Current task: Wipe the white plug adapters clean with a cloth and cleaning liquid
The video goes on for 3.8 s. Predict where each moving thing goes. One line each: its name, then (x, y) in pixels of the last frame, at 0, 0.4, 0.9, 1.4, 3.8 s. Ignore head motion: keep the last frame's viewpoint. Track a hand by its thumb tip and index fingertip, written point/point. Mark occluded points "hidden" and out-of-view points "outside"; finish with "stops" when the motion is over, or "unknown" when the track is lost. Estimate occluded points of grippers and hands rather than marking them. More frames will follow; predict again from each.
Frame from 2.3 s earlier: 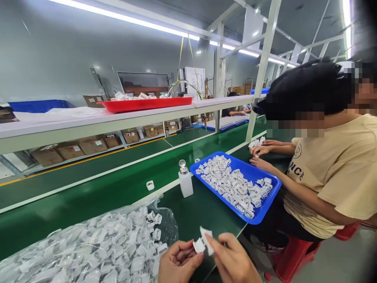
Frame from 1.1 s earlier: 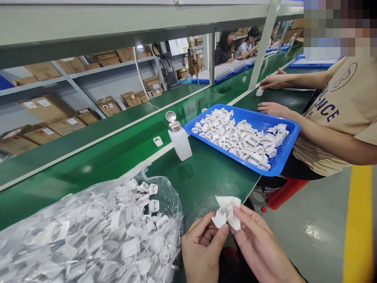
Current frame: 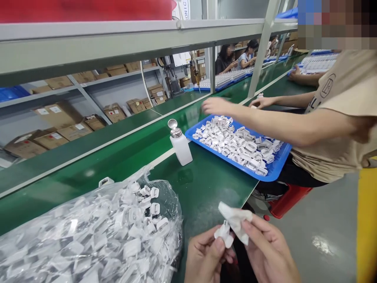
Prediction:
white wiping cloth: (237, 219) (234, 223) (238, 218) (228, 229) hidden
white plug adapter: (224, 235) (231, 240) (232, 235) (219, 234) hidden
left hand: (223, 239)/(227, 229) (232, 243)/(238, 236) (234, 245)/(225, 226) (219, 239)/(226, 229) unknown
right hand: (243, 219)/(232, 206) (243, 229)/(231, 212) (243, 227)/(231, 211) (245, 251)/(230, 230) unknown

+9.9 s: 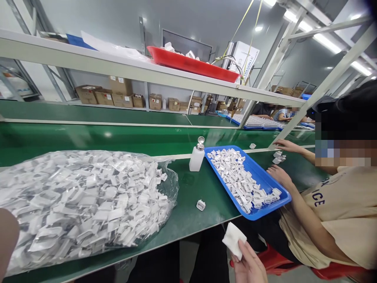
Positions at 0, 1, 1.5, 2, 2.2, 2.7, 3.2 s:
white wiping cloth: (234, 239) (234, 241) (233, 241) (229, 218) (222, 210) (208, 205) (206, 202)
right hand: (238, 240)/(240, 238) (239, 241)/(238, 240) (238, 241)/(238, 239) (233, 217)/(230, 213) (224, 209)/(221, 205) (210, 215)/(204, 203) (207, 210)/(202, 195)

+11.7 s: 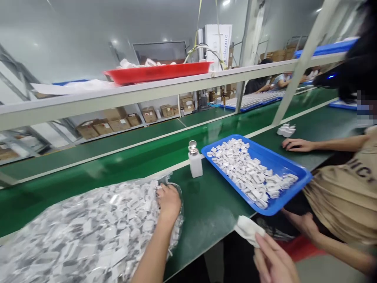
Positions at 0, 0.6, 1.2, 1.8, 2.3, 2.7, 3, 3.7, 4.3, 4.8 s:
white wiping cloth: (249, 230) (265, 253) (260, 258) (220, 220) (216, 212) (217, 212) (220, 220) (217, 213) (219, 216) (220, 223)
left hand: (171, 195)/(171, 187) (173, 189)/(174, 185) (207, 226)/(217, 215) (211, 222)/(218, 218) (210, 221)/(217, 214) (210, 220)/(219, 219) (209, 221)/(218, 218) (211, 219)/(217, 217) (211, 219)/(218, 217) (208, 221)/(217, 215)
right hand: (255, 235)/(251, 240) (273, 256)/(265, 256) (265, 258)/(261, 265) (222, 235)/(217, 216) (220, 219)/(213, 209) (221, 222)/(214, 209) (225, 235)/(218, 217) (223, 227)/(216, 210) (224, 228)/(216, 212) (224, 241)/(219, 221)

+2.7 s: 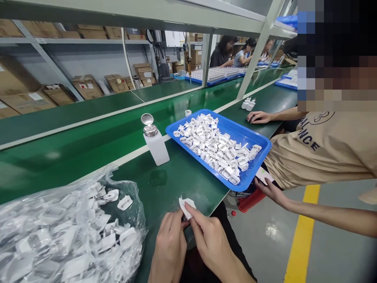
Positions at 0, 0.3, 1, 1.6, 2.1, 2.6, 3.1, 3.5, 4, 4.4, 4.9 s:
white wiping cloth: (187, 207) (191, 216) (187, 208) (190, 211) (192, 219) (192, 219) (195, 214) (201, 216) (197, 223) (190, 217) (182, 211)
white plug adapter: (184, 218) (184, 220) (183, 218) (184, 217) (184, 217) (186, 214) (187, 210) (191, 214) (187, 214) (181, 219) (177, 219)
left hand: (179, 220)/(189, 215) (178, 221)/(188, 214) (179, 218)/(187, 213) (180, 218)/(189, 213) (176, 221)/(188, 210) (177, 220)/(187, 208) (193, 211)/(191, 207) (193, 218)/(191, 210) (189, 221)/(186, 214) (179, 225)/(181, 216) (171, 224)/(179, 214)
right hand: (193, 218)/(183, 203) (198, 232)/(188, 212) (195, 223)/(186, 204) (196, 224)/(186, 206) (197, 239)/(190, 217) (191, 232)/(190, 218) (193, 223)/(188, 214) (200, 219)/(193, 211) (198, 225)/(190, 219) (195, 232)/(187, 211) (186, 229)/(176, 210)

